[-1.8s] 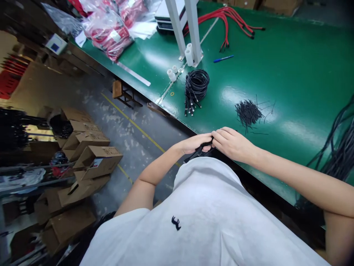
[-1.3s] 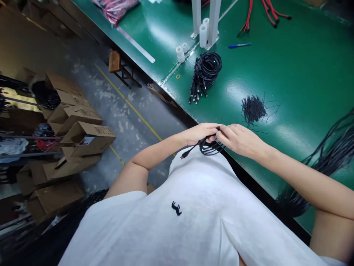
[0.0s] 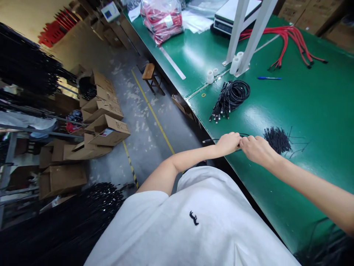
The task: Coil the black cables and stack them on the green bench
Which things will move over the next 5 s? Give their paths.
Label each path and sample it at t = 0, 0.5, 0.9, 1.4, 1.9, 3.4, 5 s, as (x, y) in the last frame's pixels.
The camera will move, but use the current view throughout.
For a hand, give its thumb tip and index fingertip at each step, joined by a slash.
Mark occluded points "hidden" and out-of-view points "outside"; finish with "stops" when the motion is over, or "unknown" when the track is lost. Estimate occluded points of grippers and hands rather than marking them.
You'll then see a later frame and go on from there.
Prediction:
black cable: (238, 139) (236, 154) (245, 142) (234, 137) (242, 149) (229, 106) hidden
left hand: (242, 146)/(241, 143) (240, 148)/(242, 145) (237, 152)/(240, 147) (235, 146)/(239, 145) (242, 160)/(235, 160) unknown
right hand: (245, 144)/(244, 147) (242, 147)/(242, 149) (242, 150)/(242, 152) (241, 147)/(238, 153) (236, 157)/(242, 170) (214, 106)/(217, 111) (261, 218)/(258, 221)

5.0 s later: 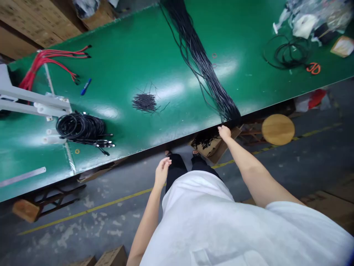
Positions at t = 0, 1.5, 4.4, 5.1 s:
black cable: hidden (200, 142) (164, 214) (170, 198)
left hand: (168, 161)/(169, 159) (179, 186)/(181, 183) (161, 195)/(168, 189) (136, 201)/(155, 204)

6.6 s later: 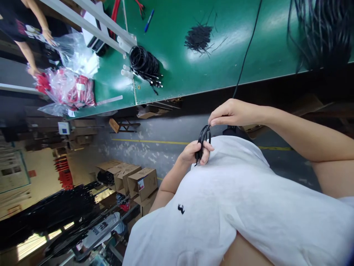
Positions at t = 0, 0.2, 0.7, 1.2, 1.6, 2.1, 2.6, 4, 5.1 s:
black cable: (203, 142) (204, 141) (182, 136) (202, 136) (194, 135) (201, 134) (207, 135) (180, 128) (204, 146)
left hand: (203, 139)/(208, 150) (195, 134)/(199, 149) (167, 127)/(173, 128) (204, 139)/(213, 149) (173, 127)/(184, 138) (207, 139)/(214, 141) (201, 135)/(205, 147) (184, 129)/(191, 130) (197, 135)/(201, 149)
right hand: (211, 124)/(210, 128) (210, 117)/(209, 121) (247, 138)/(252, 139) (215, 130)/(222, 132) (245, 88)/(244, 93) (210, 140)/(216, 144) (222, 118)/(228, 123) (236, 132)/(242, 131) (200, 145)/(202, 143)

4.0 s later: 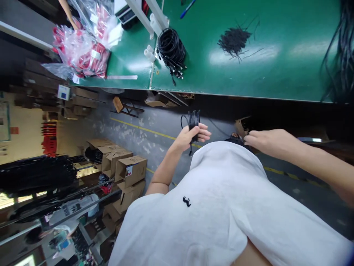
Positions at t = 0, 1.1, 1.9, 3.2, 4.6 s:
black cable: (192, 124) (213, 148) (212, 115) (222, 86) (206, 98)
left hand: (199, 126)/(204, 128) (210, 135)/(209, 151) (212, 107)/(212, 122) (221, 85)/(219, 91) (216, 91)/(211, 95)
right hand: (246, 143)/(251, 144) (210, 146)/(210, 144) (209, 118)/(210, 120) (221, 87)/(221, 93) (212, 91)/(216, 93)

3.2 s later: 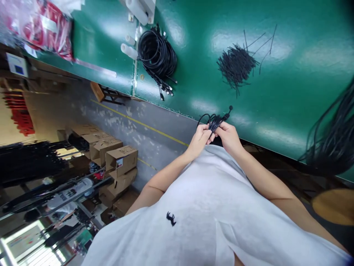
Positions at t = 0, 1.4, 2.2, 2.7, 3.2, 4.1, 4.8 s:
black cable: (213, 124) (195, 134) (210, 110) (217, 115) (214, 109) (217, 110) (167, 54)
left hand: (212, 128)/(210, 128) (206, 132)/(200, 133) (212, 109)/(212, 103) (223, 117)/(221, 107) (215, 111)/(218, 109) (210, 120)/(211, 120) (158, 69)/(166, 67)
right hand: (213, 126)/(212, 129) (202, 130)/(207, 129) (210, 104)/(213, 105) (213, 107)/(216, 107) (213, 109)/(215, 110) (211, 127)/(221, 135) (217, 130)/(218, 136)

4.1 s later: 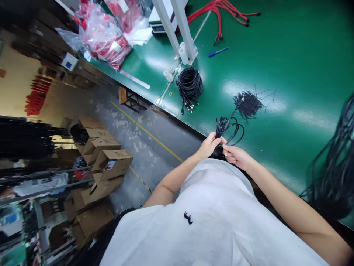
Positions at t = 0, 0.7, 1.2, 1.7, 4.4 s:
black cable: (228, 132) (194, 84) (190, 80) hidden hidden
left hand: (220, 138)/(221, 139) (184, 92)/(189, 93) (181, 92)/(188, 90) (188, 124)/(192, 122) (182, 170)/(182, 171)
right hand: (221, 144)/(227, 154) (222, 151)/(222, 157) (221, 154)/(219, 158) (298, 194)/(301, 197) outside

